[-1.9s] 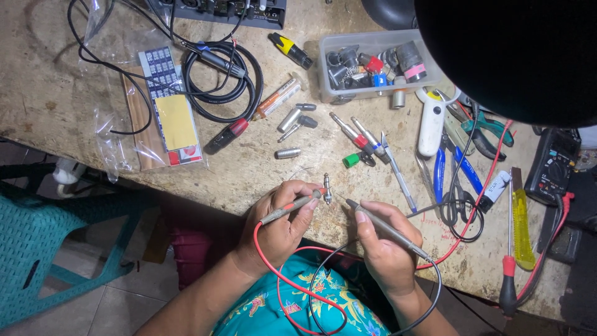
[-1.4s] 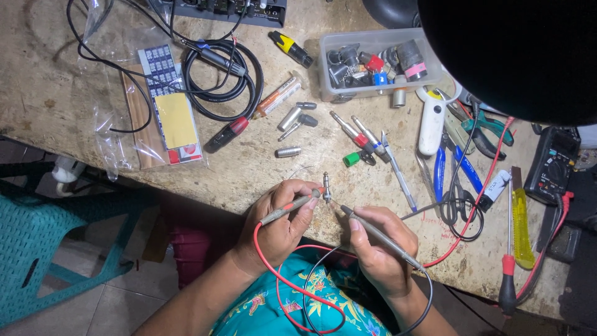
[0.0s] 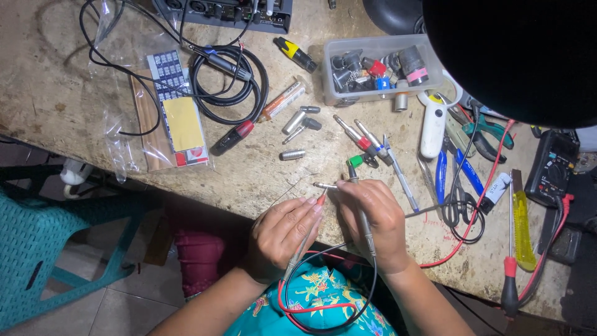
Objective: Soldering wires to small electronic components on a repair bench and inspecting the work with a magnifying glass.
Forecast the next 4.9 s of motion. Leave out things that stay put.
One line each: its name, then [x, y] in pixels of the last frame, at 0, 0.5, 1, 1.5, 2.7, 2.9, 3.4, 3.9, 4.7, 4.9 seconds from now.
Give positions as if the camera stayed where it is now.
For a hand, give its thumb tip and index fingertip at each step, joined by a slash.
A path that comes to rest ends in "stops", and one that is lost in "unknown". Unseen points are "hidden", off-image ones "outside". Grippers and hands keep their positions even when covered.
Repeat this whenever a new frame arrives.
black-tipped multimeter probe: [362, 210] [363, 248] [365, 247] [364, 245] [361, 245] [362, 246] [364, 247] [366, 244] [364, 243] [370, 243]
right hand: [335, 200]/[339, 185] [350, 236]/[358, 216] [351, 231]/[355, 218] [352, 230]/[356, 217] [347, 230]/[352, 217] [348, 230]/[353, 217] [348, 230]/[353, 217] [351, 230]/[355, 217] [349, 228]/[353, 216] [356, 230]/[359, 216]

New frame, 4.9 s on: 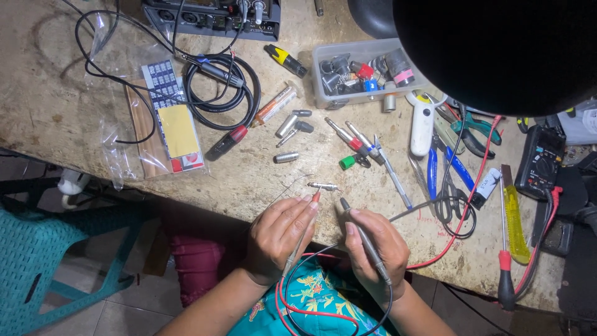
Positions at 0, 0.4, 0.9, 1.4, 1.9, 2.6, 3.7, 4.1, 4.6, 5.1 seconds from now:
red-tipped multimeter probe: [301, 234] [301, 231] [300, 195] [306, 179] stops
black-tipped multimeter probe: [365, 241] [380, 205] hidden hidden hidden hidden hidden [398, 189] stops
bare metal audio jack plug: [323, 187] [323, 187] [338, 181] [360, 176] [358, 176] [360, 185] [355, 178] [338, 185] [336, 185] [333, 194]
white pen-style craft knife with blue end: [394, 174] [394, 174] [394, 174] [394, 174] [394, 174] [394, 174] [394, 174] [394, 174] [400, 163] [369, 194]
left hand: [313, 215]/[315, 205] [313, 210]/[317, 202] [313, 185]/[323, 175] [349, 177]/[355, 169] [351, 174]/[352, 167] [351, 179]/[352, 176] [347, 175]/[351, 171] [333, 190]/[336, 189] [328, 195]/[327, 194] [325, 199]/[322, 195]
right hand: [351, 228]/[353, 214] [369, 208]/[367, 188] [349, 188]/[351, 182] [366, 181]/[370, 174] [364, 183]/[368, 173] [358, 191]/[363, 182] [359, 190]/[370, 169] [400, 178]/[408, 166] [398, 179]/[405, 172] [368, 216]/[367, 195]

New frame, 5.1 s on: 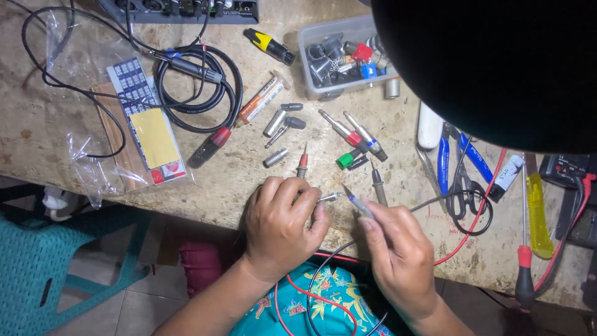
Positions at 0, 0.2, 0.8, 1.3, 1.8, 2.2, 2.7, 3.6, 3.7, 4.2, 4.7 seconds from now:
bare metal audio jack plug: [328, 198] [328, 197] [326, 186] [323, 182] stops
white pen-style craft knife with blue end: [364, 209] [364, 200] [363, 195] [365, 223] [383, 229] [375, 226] [380, 221] [384, 221] stops
left hand: [319, 204]/[315, 200] [320, 204]/[314, 203] [316, 193]/[312, 198] [312, 192]/[310, 196] [310, 191]/[307, 201] [305, 191]/[302, 204] [308, 188]/[307, 198] [310, 188]/[306, 201] [310, 188]/[306, 201] [312, 187]/[310, 196] [313, 186]/[309, 197]
right hand: [367, 222]/[366, 198] [365, 214]/[366, 194] [367, 211]/[366, 189] [378, 223]/[375, 197] [358, 212]/[358, 195] [345, 203]/[350, 199] [344, 199]/[347, 197] [346, 196]/[348, 198] [346, 196]/[348, 198] [350, 195]/[355, 193] [347, 196]/[350, 197]

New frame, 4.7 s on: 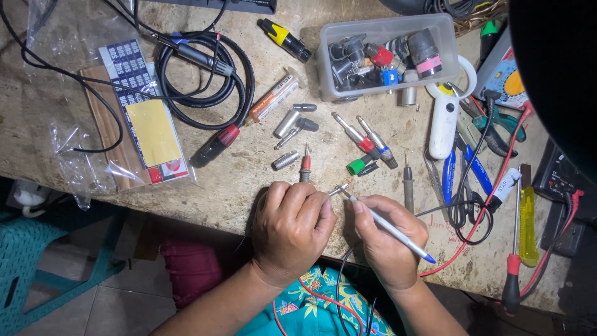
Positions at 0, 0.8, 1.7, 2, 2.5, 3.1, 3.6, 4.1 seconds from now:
bare metal audio jack plug: [337, 190] [338, 191] [328, 179] [339, 183] [352, 183] [349, 193] [354, 191] [359, 189]
white pen-style craft knife with blue end: [394, 231] [395, 230] [385, 182] stops
brown sandpaper strip: hidden hidden hidden hidden hidden hidden [363, 222] [369, 240]
left hand: [327, 194]/[322, 204] [329, 197]/[321, 209] [319, 187]/[319, 184] [328, 192]/[330, 187] [342, 190]/[340, 189] [343, 200]/[337, 197] [374, 214]/[371, 184] [372, 219]/[376, 204]
right hand: [356, 203]/[359, 203] [358, 204]/[362, 204] outside [572, 27]/[569, 18] unknown

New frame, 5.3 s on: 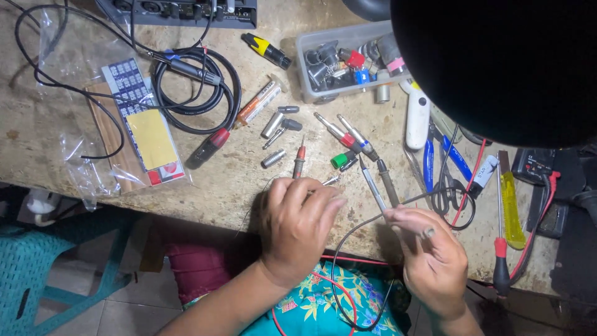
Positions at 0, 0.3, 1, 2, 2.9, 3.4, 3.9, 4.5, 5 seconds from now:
bare metal audio jack plug: [331, 180] [329, 178] [325, 176] [313, 179] [316, 183] [321, 183] [321, 180] [319, 181] [322, 185]
brown sandpaper strip: [426, 238] [372, 190] [333, 168] [322, 173] [322, 172] [329, 170] [328, 165] [337, 162] [359, 161]
left hand: [346, 200]/[337, 194] [322, 184]/[322, 179] [319, 180]/[315, 178] [312, 186]/[315, 178] [316, 191]/[315, 190] [315, 189]/[315, 189] [316, 188]/[317, 188] [315, 187]/[316, 191] [312, 195]/[317, 192]
right hand: [398, 228]/[392, 214] [369, 205]/[379, 170] [337, 175]/[336, 170] [328, 181]/[328, 177] [327, 176]/[329, 172] [336, 174]/[335, 171] [337, 171]/[336, 168] [344, 172]/[345, 167] [364, 170]/[364, 165]

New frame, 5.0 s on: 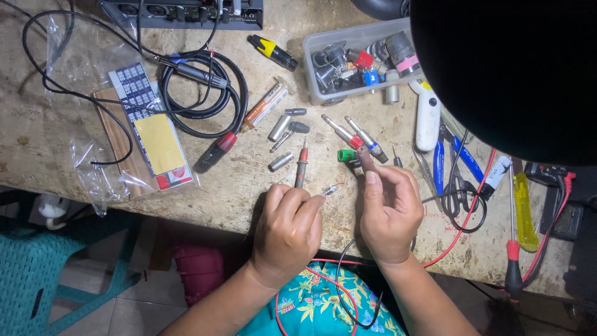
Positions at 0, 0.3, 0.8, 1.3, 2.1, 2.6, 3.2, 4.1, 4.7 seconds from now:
bare metal audio jack plug: [329, 190] [326, 187] [318, 189] [319, 187] [321, 185] [318, 187] [315, 185] [314, 190] [314, 193]
brown sandpaper strip: [368, 166] [335, 174] [321, 181] [319, 179] [347, 171] [331, 178] [330, 176] [325, 181] [327, 183]
left hand: [319, 200]/[324, 198] [322, 195]/[321, 192] [315, 193]/[314, 191] [312, 193]/[312, 192] [313, 195]/[315, 194] [316, 193]/[316, 193] [308, 193]/[307, 202] [310, 193]/[305, 210] [310, 194]/[305, 211]
right hand: [373, 175]/[373, 170] [345, 180]/[345, 170] [327, 189]/[329, 185] [329, 187]/[331, 184] [350, 178]/[350, 175] [329, 189]/[339, 174] [336, 181]/[337, 178] [332, 187]/[332, 183] [335, 187]/[334, 181]

